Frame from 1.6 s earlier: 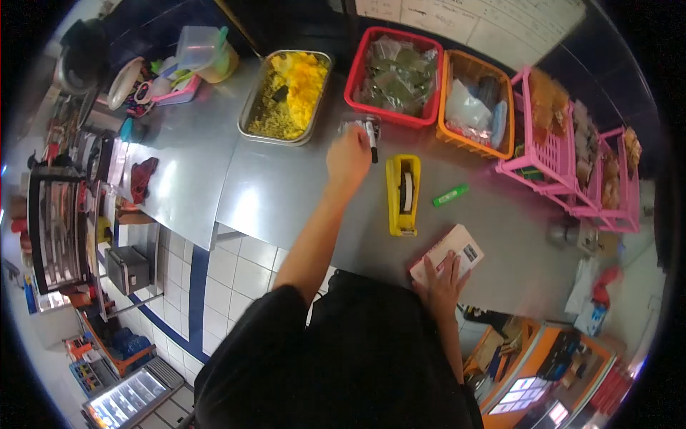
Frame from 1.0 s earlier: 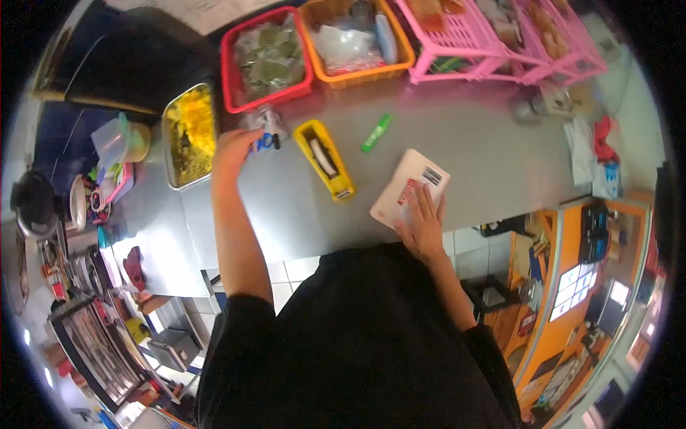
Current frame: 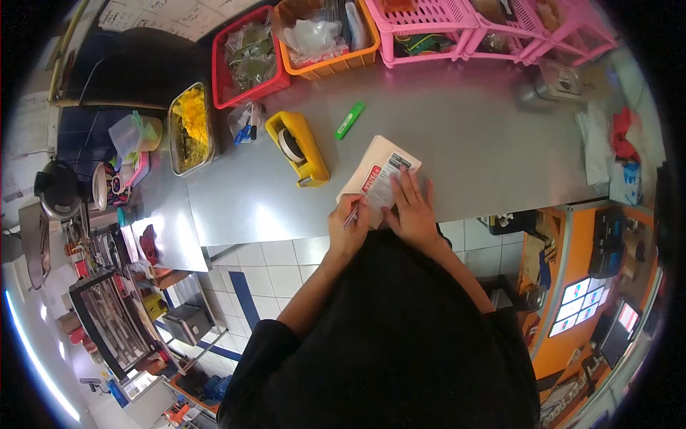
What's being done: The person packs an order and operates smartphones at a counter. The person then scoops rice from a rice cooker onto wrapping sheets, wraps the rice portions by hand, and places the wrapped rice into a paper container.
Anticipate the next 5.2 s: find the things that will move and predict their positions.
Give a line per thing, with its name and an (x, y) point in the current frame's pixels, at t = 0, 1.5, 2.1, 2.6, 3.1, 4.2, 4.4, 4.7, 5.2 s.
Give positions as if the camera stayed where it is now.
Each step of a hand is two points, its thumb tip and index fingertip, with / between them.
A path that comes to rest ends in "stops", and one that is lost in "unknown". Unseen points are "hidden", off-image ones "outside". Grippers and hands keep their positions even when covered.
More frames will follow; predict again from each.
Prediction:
red and white paper food box: (379, 180) (364, 177) (416, 170) (435, 165) (435, 165) (458, 158) stops
clear plastic carrier bag: hidden hidden hidden hidden (611, 155) (649, 181) hidden (637, 285) (596, 352)
pen: (352, 216) (234, 136) hidden hidden hidden hidden hidden hidden hidden
black lid with a clear window: (131, 70) (131, 70) (131, 70) (192, 143) (190, 133) stops
left hand: (368, 203)/(364, 202) (233, 131)/(231, 136) (164, 180)/(181, 155) (173, 205)/(192, 190) (268, 143)/(248, 146) (481, 151)/(448, 120) (577, 176)/(576, 131) (618, 203)/(622, 182) (597, 300)/(600, 299)
right hand: (386, 209)/(394, 176) (342, 209)/(342, 181) (373, 205)/(382, 181) (397, 188)/(409, 168) (583, 151)/(584, 149) unknown

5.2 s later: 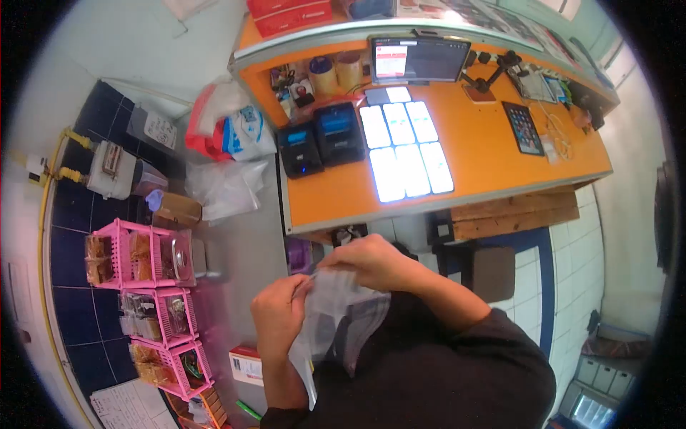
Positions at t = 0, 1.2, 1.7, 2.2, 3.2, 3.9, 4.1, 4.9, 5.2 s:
red and white paper food box: (249, 366) (249, 366) (249, 366) (249, 366) (316, 376) (243, 336) (240, 369) (248, 366) (248, 366)
clear plastic carrier bag: (338, 320) (429, 148) (402, 159) (355, 390) outside (227, 396) (205, 419) outside outside
left hand: (302, 288)/(303, 279) (379, 173)/(368, 178) (380, 205)/(359, 202) (364, 395)/(353, 395) outside/(328, 427) (286, 400)/(292, 395) (231, 418)/(236, 411) outside outside
right hand: (345, 281)/(321, 262) (420, 141)/(422, 153) (395, 174)/(394, 170) (282, 349)/(266, 327) (302, 408)/(293, 392) (231, 381)/(233, 373) (237, 407)/(240, 401) (195, 412)/(193, 409) (186, 419)/(183, 415)

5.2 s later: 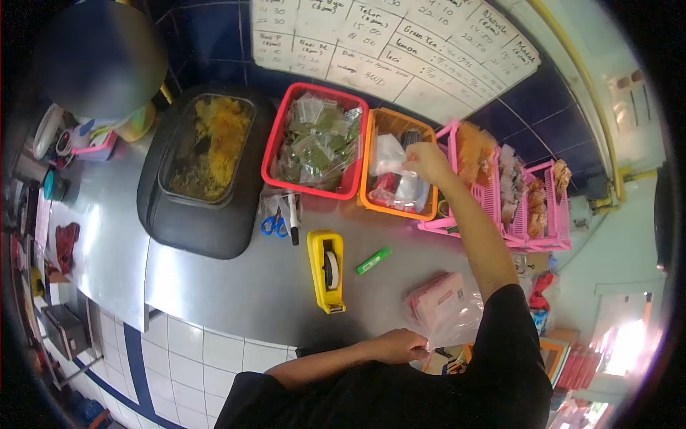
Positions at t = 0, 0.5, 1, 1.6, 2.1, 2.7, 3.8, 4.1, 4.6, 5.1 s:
red and white paper food box: (436, 299) (436, 299) (436, 299) (436, 299) (436, 299) (457, 311) (480, 327) stops
clear plastic carrier bag: (445, 314) (445, 310) (441, 316) (460, 325) (448, 325) (466, 325) (481, 326) (495, 323) (508, 321) (467, 322)
small clear plastic packet: (390, 156) (405, 153) (470, 246) (443, 328) (425, 326) hidden hidden hidden hidden hidden
left hand: (427, 356)/(417, 351) (426, 355)/(417, 351) (430, 324)/(433, 314) (432, 344)/(435, 328) (433, 346)/(439, 333) (435, 334)/(439, 323) (450, 335)/(448, 328) (492, 315)/(488, 318) (504, 366)/(519, 334) (450, 323)/(451, 306)
right hand: (404, 163)/(411, 163) (425, 146)/(428, 149) (484, 296)/(481, 285) (454, 332)/(450, 326) (430, 325)/(421, 313) (463, 337)/(455, 305) (505, 316)/(512, 302) (481, 331)/(498, 303) (509, 326)/(518, 305) (476, 352)/(486, 332)

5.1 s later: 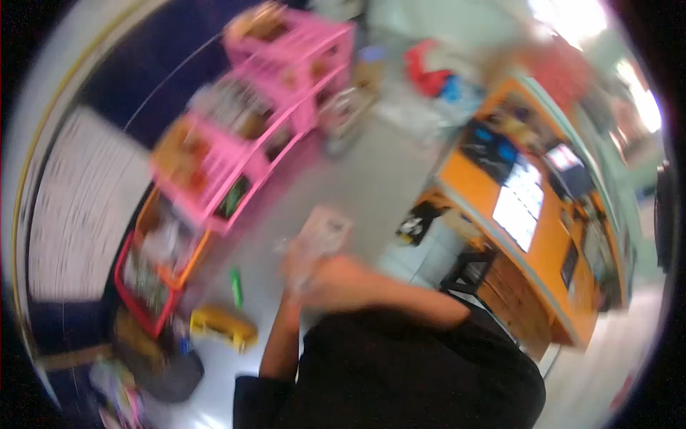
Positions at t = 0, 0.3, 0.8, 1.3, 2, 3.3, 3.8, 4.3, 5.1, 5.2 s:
red and white paper food box: (324, 236) (318, 240) (308, 255) (254, 334) (298, 287) (297, 277) stops
clear plastic carrier bag: (311, 252) (308, 252) (331, 243) (258, 309) (310, 273) (308, 262) (315, 265) stops
left hand: (325, 254)/(316, 236) (320, 250)/(317, 238) (349, 280)/(325, 255) (275, 347)/(262, 316) (171, 334)/(173, 334) (309, 293)/(309, 290) stops
right hand: (310, 294)/(293, 268) (334, 275)/(318, 229) (321, 238)/(316, 228) (236, 299)/(230, 283) (300, 277)/(296, 260) (318, 281)/(321, 279) (314, 274)/(312, 275) stops

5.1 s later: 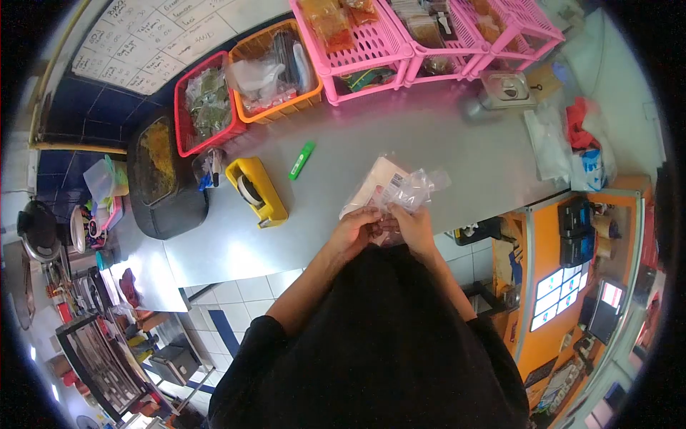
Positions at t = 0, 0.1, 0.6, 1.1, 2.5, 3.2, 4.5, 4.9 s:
red and white paper food box: (377, 193) (377, 193) (377, 193) (383, 198) (623, 336) hidden hidden hidden
clear plastic carrier bag: (401, 197) (400, 197) (401, 196) (411, 213) (626, 340) hidden hidden hidden
left hand: (375, 212)/(382, 211) (375, 213)/(383, 213) (380, 213)/(380, 211) (378, 185)/(373, 182) (615, 365)/(617, 358) unknown
right hand: (393, 204)/(387, 203) (393, 205)/(387, 204) (391, 205)/(387, 202) (399, 215)/(397, 210) (628, 344)/(628, 349) (592, 296)/(605, 294) (561, 295)/(572, 290) (560, 292)/(571, 286)

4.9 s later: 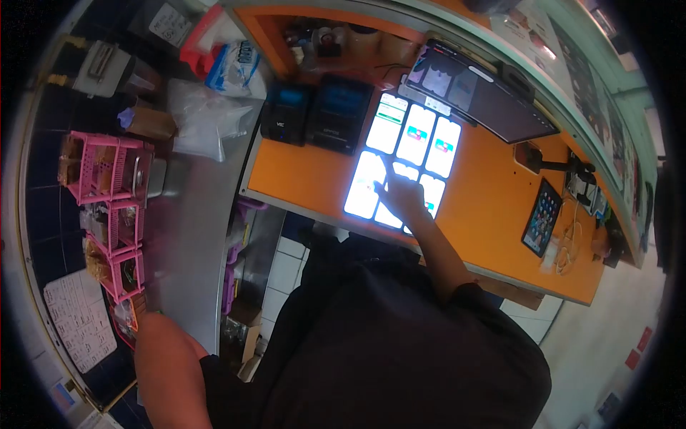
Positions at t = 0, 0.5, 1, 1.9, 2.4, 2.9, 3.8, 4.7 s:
long translucent printed plastic pouch: hidden hidden hidden hidden hidden (456, 194) (420, 274) (391, 265)
right hand: (376, 184)/(384, 155) (334, 180)/(333, 167) (144, 288)/(144, 289) (441, 52)/(446, 40) (472, 106)/(477, 98) (470, 216)/(477, 205) (440, 252)/(445, 256) (413, 241)/(416, 240)

